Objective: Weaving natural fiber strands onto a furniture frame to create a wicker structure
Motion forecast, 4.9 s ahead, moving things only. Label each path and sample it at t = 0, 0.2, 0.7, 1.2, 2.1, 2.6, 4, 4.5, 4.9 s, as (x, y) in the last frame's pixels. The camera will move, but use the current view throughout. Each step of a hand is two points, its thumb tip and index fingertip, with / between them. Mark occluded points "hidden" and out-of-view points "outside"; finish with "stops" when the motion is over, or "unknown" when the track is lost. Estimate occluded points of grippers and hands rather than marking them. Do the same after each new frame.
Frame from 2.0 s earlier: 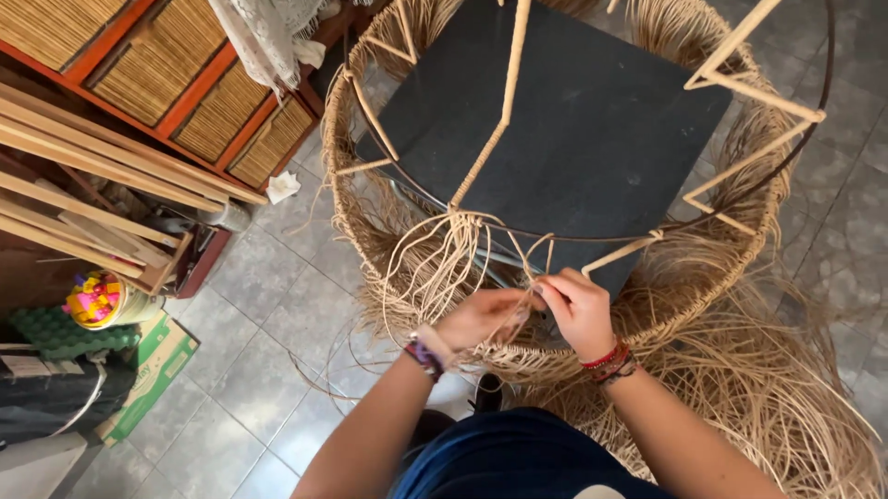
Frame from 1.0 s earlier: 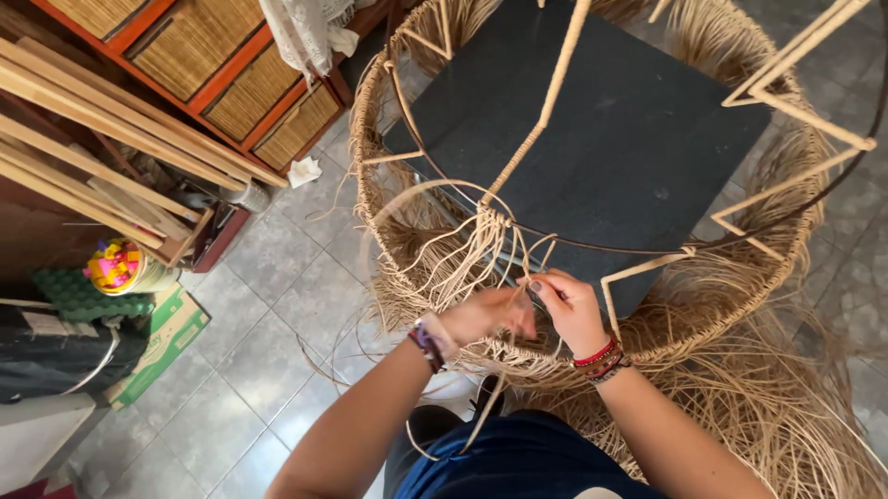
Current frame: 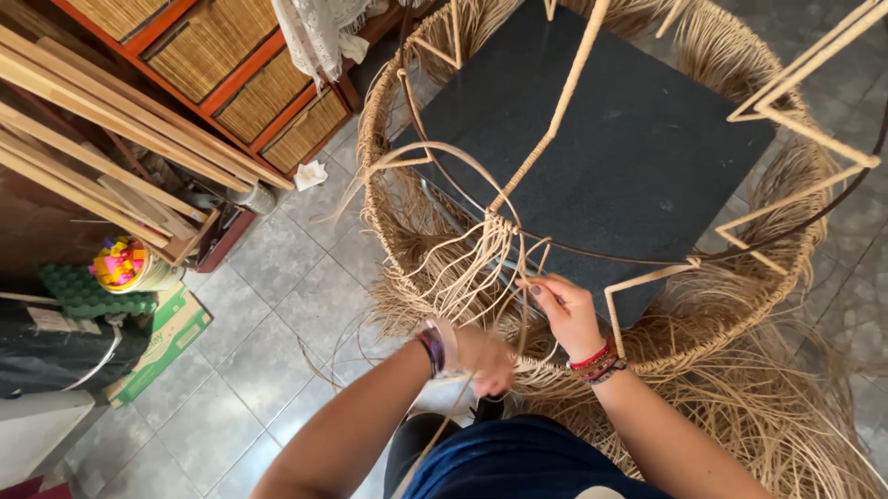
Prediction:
long tan fiber strand: (522, 266) (522, 259) (524, 256) (523, 270) (537, 255) (533, 259) (517, 263) (516, 279) hidden
left hand: (489, 397)/(491, 392) (525, 305)/(523, 330) (535, 319)/(524, 345) (481, 358)/(474, 354) (520, 234)/(525, 237) (526, 194)/(533, 196) (503, 297)/(527, 275) (456, 335)/(473, 326) (596, 490)/outside
right hand: (530, 288)/(520, 285) (530, 289)/(519, 287) (530, 284)/(519, 281) (529, 287)/(520, 282) (550, 274)/(546, 266) (540, 294)/(537, 293) (524, 241)/(524, 234) (547, 294)/(553, 260) outside/(602, 478)

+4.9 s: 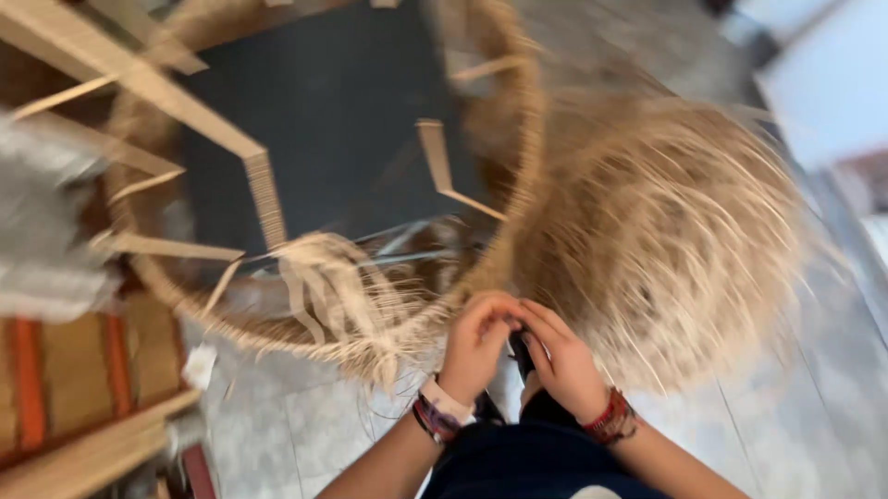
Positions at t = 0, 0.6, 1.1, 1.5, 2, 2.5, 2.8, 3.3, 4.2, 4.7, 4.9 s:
long tan fiber strand: hidden hidden (742, 269) (870, 328) outside outside outside outside outside outside outside
left hand: (509, 325)/(523, 321) (757, 317)/(766, 309) (778, 299)/(793, 298) (857, 299)/outside outside outside outside outside outside outside outside
right hand: (531, 341)/(517, 311) (797, 353)/(787, 337) (769, 273)/(747, 269) outside outside outside outside outside outside outside outside

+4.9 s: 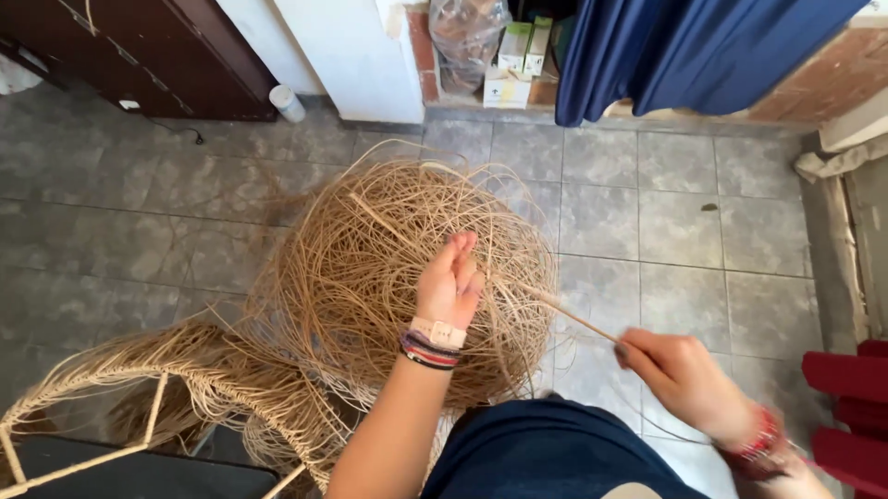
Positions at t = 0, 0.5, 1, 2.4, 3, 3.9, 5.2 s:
long tan fiber strand: (562, 310) (565, 301) (554, 309) (563, 216) (572, 236) (543, 242) (532, 280)
left hand: (457, 236)/(467, 234) (471, 238)/(482, 236) (466, 238)/(478, 247) (521, 257)/(543, 251) (543, 271)/(554, 296) (480, 277)/(483, 258) (525, 329)/(547, 321)
right hand: (623, 347)/(621, 363) (640, 344)/(625, 350) (612, 341)/(599, 355) (544, 286)/(539, 284) (554, 277)/(549, 282) (595, 270)/(579, 266) (553, 267)/(553, 287)

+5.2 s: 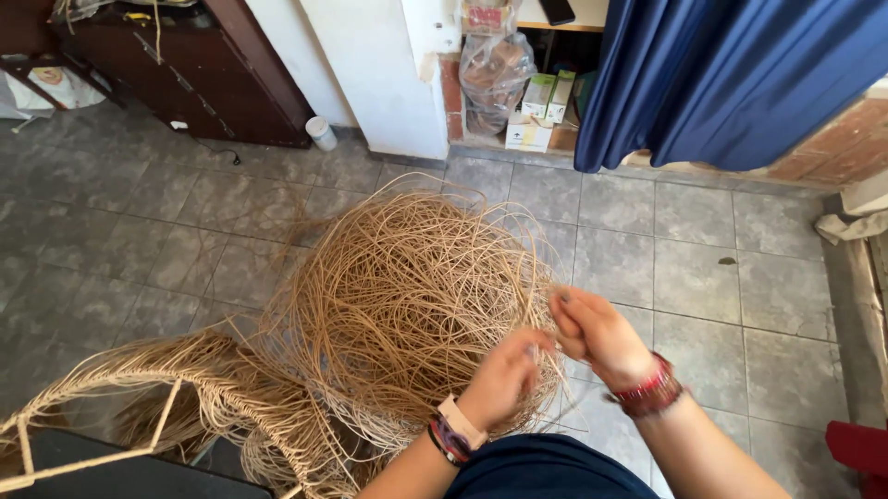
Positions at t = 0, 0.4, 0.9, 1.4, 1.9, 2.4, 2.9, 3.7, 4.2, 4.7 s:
long tan fiber strand: (538, 312) (552, 373) (567, 359) (548, 332) (559, 338) (594, 306) (576, 329) (653, 389) (747, 409) (767, 480)
left hand: (529, 359)/(550, 352) (488, 288)/(504, 295) (510, 304)/(545, 299) (569, 363)/(591, 370) (596, 391)/(597, 396) (532, 316)/(553, 324) (557, 307)/(588, 302) (594, 377)/(605, 418) (640, 447)/(629, 432) outside
right hand: (559, 301)/(559, 320) (599, 388)/(601, 412) (587, 380)/(588, 401) (563, 308)/(567, 333) (577, 311)/(539, 306) (596, 332)/(578, 354) (593, 361)/(574, 386) (729, 414)/(722, 433) outside/(871, 418) (825, 472)/(824, 470)

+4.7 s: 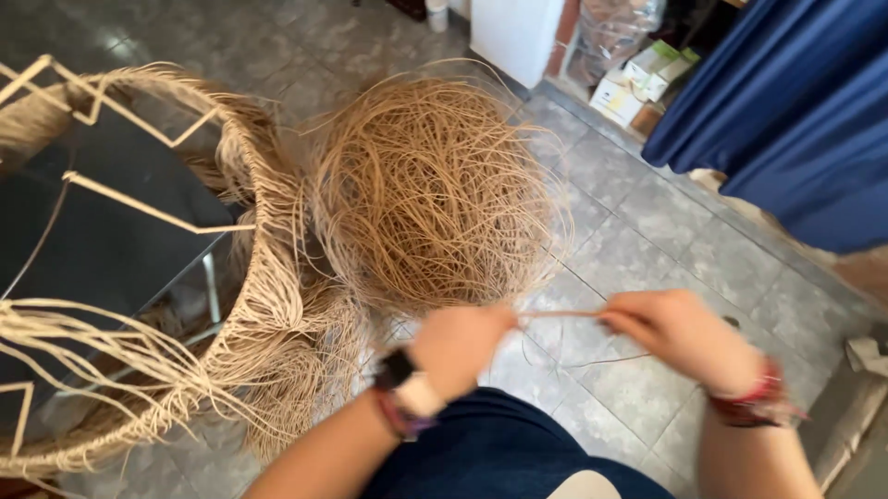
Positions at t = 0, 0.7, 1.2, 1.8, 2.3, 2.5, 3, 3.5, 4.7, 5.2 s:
long tan fiber strand: (558, 313) (476, 389) (334, 492) (198, 494) (116, 473) (77, 455) (38, 395) outside (92, 263) (35, 266)
left hand: (505, 327)/(512, 325) (356, 444)/(341, 446) outside outside/(153, 487) outside/(59, 448) (54, 475)/(68, 458) outside outside (62, 247)/(40, 252) (52, 277)/(82, 282)
right hand: (602, 324)/(607, 333) (603, 387)/(609, 400) (437, 465)/(448, 460) (222, 467)/(241, 453) (138, 454)/(155, 449) (92, 458)/(121, 447) (119, 346)/(108, 350) (19, 222)/(24, 236) (74, 246)/(56, 243) (61, 258)/(60, 264)

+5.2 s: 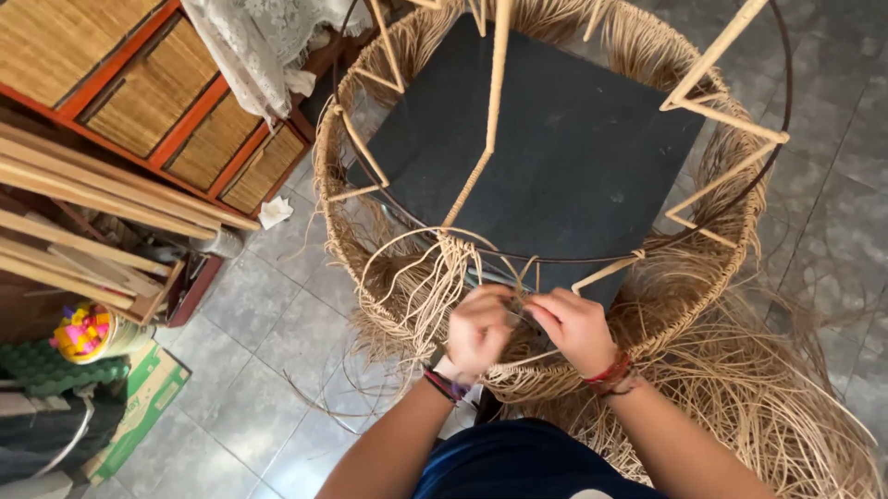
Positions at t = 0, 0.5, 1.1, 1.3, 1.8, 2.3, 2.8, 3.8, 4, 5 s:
long tan fiber strand: (516, 281) (507, 283) (493, 277) (490, 276) (482, 265) (482, 269) (480, 265) (479, 273) (481, 282) (498, 265)
left hand: (510, 319)/(510, 334) (529, 362)/(535, 372) (520, 371)/(515, 381) (505, 336)/(506, 358) (492, 358)/(483, 372) (489, 370)/(491, 376) (481, 320)/(493, 338) (471, 358)/(465, 366) (473, 374)/(469, 379) (486, 239)/(489, 239)
right hand: (531, 303)/(524, 303) (521, 297)/(513, 299) (500, 296)/(493, 298) (501, 296)/(491, 295) (494, 296)/(485, 296) (491, 297)/(482, 297) (491, 295)/(481, 293) (489, 296)/(478, 291) (486, 298)/(477, 294) (508, 293)/(494, 292)

